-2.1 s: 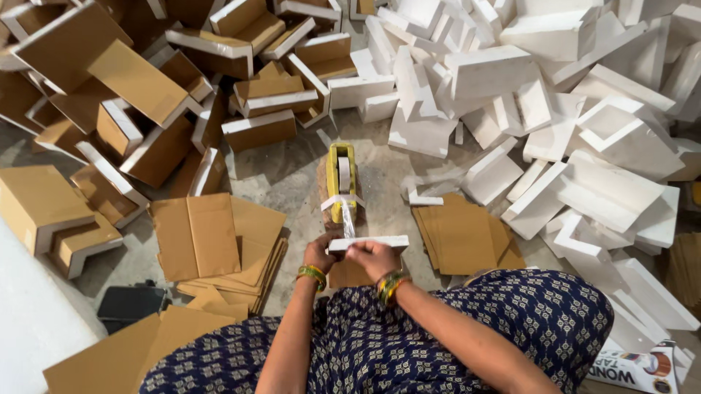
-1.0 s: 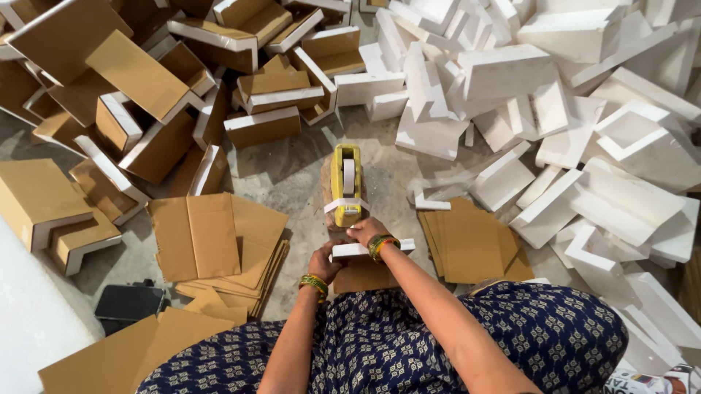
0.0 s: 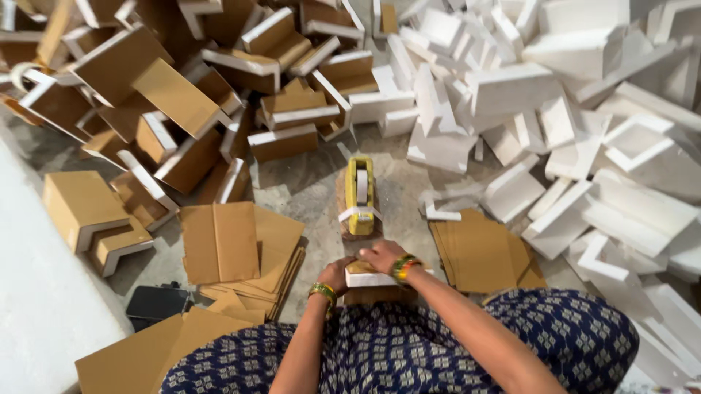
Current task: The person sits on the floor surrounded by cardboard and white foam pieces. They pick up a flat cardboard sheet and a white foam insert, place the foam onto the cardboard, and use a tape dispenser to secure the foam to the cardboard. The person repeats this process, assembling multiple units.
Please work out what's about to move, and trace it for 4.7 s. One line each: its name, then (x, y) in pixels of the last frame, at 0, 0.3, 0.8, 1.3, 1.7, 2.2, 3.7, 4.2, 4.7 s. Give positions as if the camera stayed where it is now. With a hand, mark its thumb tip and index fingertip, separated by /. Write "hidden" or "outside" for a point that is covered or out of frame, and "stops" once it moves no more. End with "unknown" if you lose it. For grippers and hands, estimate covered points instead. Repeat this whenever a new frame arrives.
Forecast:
foam corner with cardboard cover: (376, 282) (314, 211) hidden hidden hidden hidden hidden hidden hidden
small brown cardboard sheet: (476, 252) (476, 252) (476, 252) (457, 233) (433, 223) (425, 226) (296, 234) (264, 228) (286, 230)
white L-shaped foam piece: (512, 190) (512, 190) (512, 190) (512, 190) (512, 190) (512, 190) (406, 204) (419, 189) (360, 256)
left hand: (355, 273)/(356, 257) (284, 202)/(286, 179) (254, 203)/(222, 164) (291, 270)/(286, 252) (372, 267)/(366, 255) (398, 236)/(394, 236) (270, 240)/(271, 220) (258, 244)/(259, 237) (274, 242)/(266, 227)
right hand: (362, 250)/(372, 261) (436, 226)/(439, 224) (448, 264)/(467, 242) (460, 242)/(483, 228) (453, 230)/(464, 225) (442, 206)/(440, 207) (399, 236)/(391, 204) (437, 224)/(426, 186) (374, 259)/(356, 235)

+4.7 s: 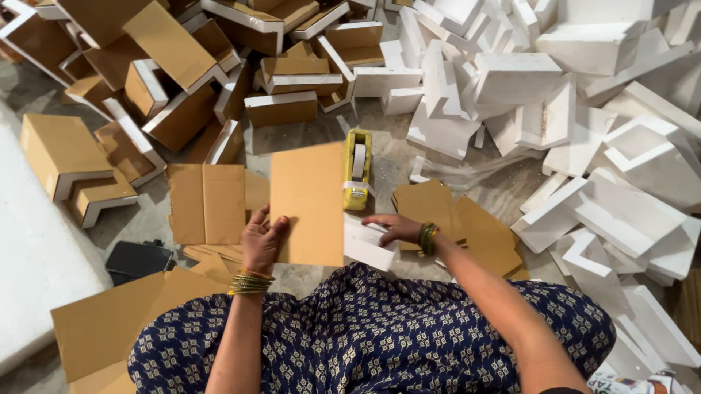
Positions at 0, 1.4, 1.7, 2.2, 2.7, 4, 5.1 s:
small brown cardboard sheet: (308, 204) (350, 238) (349, 240) (350, 252) (350, 248) (389, 199) (340, 215)
white L-shaped foam piece: (369, 242) (352, 216) (349, 218) (345, 228) (347, 227) (363, 206) (315, 186)
large brown cardboard sheet: (266, 211) (266, 211) (266, 211) (266, 211) (265, 206) (254, 228) (308, 203)
creased brown cardboard sheet: (207, 204) (207, 204) (207, 204) (207, 204) (212, 198) (177, 201) (177, 201)
left hand: (285, 217)/(277, 201) (313, 226)/(308, 218) (320, 225)/(318, 215) (321, 240)/(318, 220) (257, 226)/(253, 218) (174, 194)/(184, 195) (298, 218)/(308, 210)
right hand: (380, 247)/(363, 221) (371, 232)/(386, 215) (371, 235)/(381, 224) (374, 240)/(372, 224) (368, 242)/(377, 228) (386, 228)/(384, 211) (352, 234)/(362, 203)

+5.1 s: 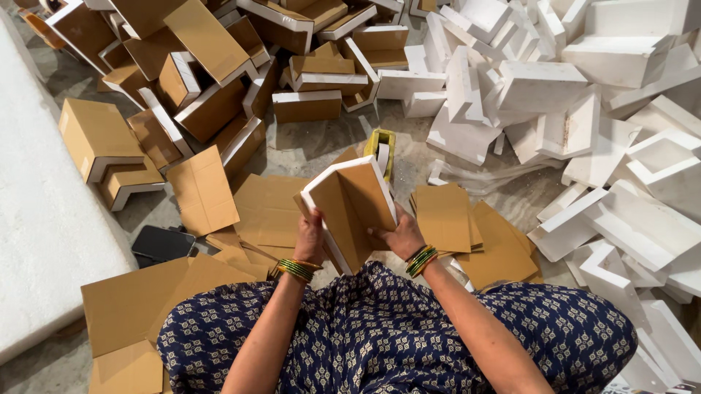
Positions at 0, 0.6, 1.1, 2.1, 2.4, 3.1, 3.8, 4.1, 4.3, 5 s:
small brown cardboard sheet: (359, 211) (354, 230) (360, 236) (362, 255) (365, 253) (363, 251) (359, 256) (355, 259) stops
white L-shaped foam piece: (337, 181) (354, 205) (356, 211) (357, 230) (360, 231) (355, 228) (354, 231) (353, 232) stops
large brown cardboard sheet: (329, 197) (368, 194) (341, 232) hidden hidden hidden hidden hidden hidden hidden
left hand: (318, 211)/(328, 204) (331, 230)/(328, 213) (350, 236)/(348, 236) (348, 220)/(338, 221) (344, 219)/(332, 220) (369, 237)/(366, 221) (368, 242)/(366, 224) (375, 245)/(364, 224) (378, 241)/(364, 223) (376, 248)/(362, 227)
right hand: (370, 230)/(381, 201) (421, 191)/(405, 179) (372, 235)/(379, 209) (375, 237)/(371, 218) (400, 218)/(393, 217) (396, 209)/(387, 217) (380, 256)/(381, 251) (373, 251)/(374, 250) (373, 253)/(375, 249) (380, 240)/(380, 239)

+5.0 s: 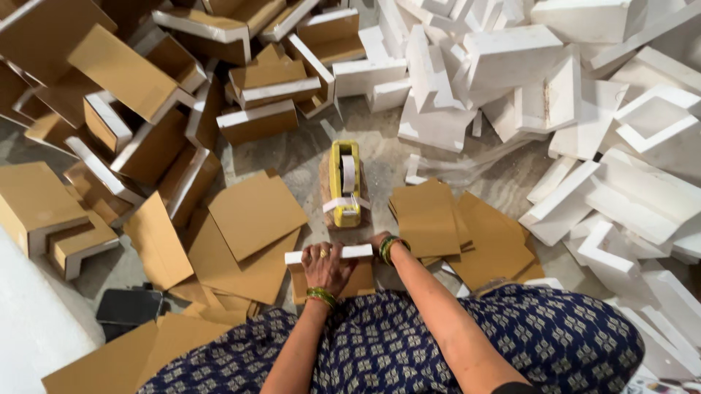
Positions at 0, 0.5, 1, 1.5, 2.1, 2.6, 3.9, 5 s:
small brown cardboard sheet: (340, 279) (368, 269) (367, 273) (368, 268) (374, 268) (370, 272) hidden (332, 274)
white L-shaped foam piece: (330, 254) (363, 243) (364, 247) (371, 242) (372, 241) (371, 246) (357, 257) (320, 247)
left hand: (356, 264)/(338, 245) (384, 257)/(372, 235) (342, 258)/(339, 241) (338, 256)/(338, 234) (342, 257)/(335, 240) (348, 260)/(338, 246) (356, 263)/(343, 226) (347, 251)/(344, 237)
right hand: (363, 248)/(363, 246) (400, 250)/(392, 240) (365, 211)/(368, 203) (353, 270)/(355, 266) (350, 263)/(355, 267) (345, 231)/(353, 233) (351, 274)/(355, 240) (356, 247)/(357, 245)

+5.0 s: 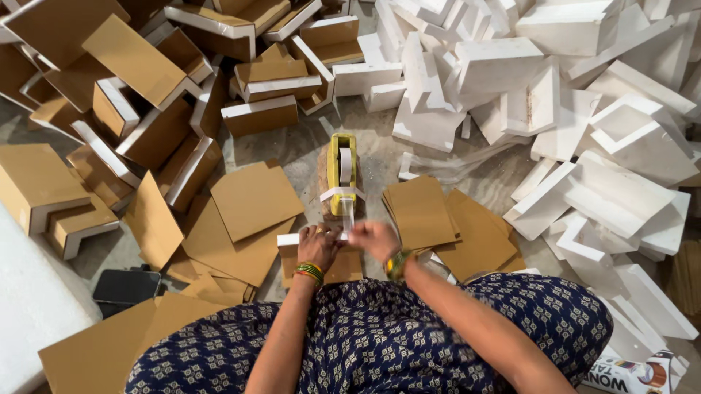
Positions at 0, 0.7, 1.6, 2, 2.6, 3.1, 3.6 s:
small brown cardboard sheet: (329, 265) (328, 267) (335, 274) (366, 259) (367, 261) (374, 264) (374, 261)
white L-shaped foam piece: (318, 239) (318, 241) (327, 248) (364, 232) (365, 237) (371, 238) (373, 238)
left hand: (343, 243)/(341, 230) (344, 251)/(333, 230) (354, 254)/(342, 238) (350, 245)/(345, 220) (340, 249)/(340, 231) (340, 249)/(340, 229) (345, 250)/(338, 235)
right hand: (352, 239)/(353, 237) (355, 256)/(362, 243) (375, 245)/(368, 231) (395, 248)/(393, 236) (344, 188)/(348, 188) (346, 269)/(347, 262) (354, 242)/(359, 244)

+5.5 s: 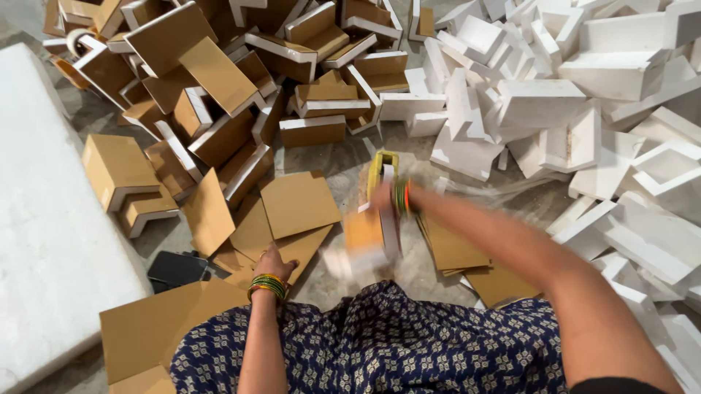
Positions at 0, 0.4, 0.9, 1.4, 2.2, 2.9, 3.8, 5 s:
small brown cardboard sheet: (455, 243) (455, 243) (455, 243) (438, 210) (375, 205) (332, 207) (373, 247) (362, 257)
white L-shaped foam piece: (584, 228) (584, 228) (584, 228) (584, 228) (559, 229) (416, 227) (371, 225) (357, 232)
left hand: (299, 262)/(275, 247) (305, 255)/(287, 238) (313, 260)/(298, 249) (329, 259)/(321, 244) (329, 227)/(322, 209) (309, 220)/(314, 214) (340, 258)/(334, 256) (330, 253)/(331, 240)
right hand: (372, 218)/(372, 215) (398, 48)/(400, 30) (456, 227)/(476, 212) (454, 220)/(462, 213) (554, 219)/(548, 214) (435, 209)/(432, 207) (401, 249)/(407, 239) (383, 253)/(381, 237)

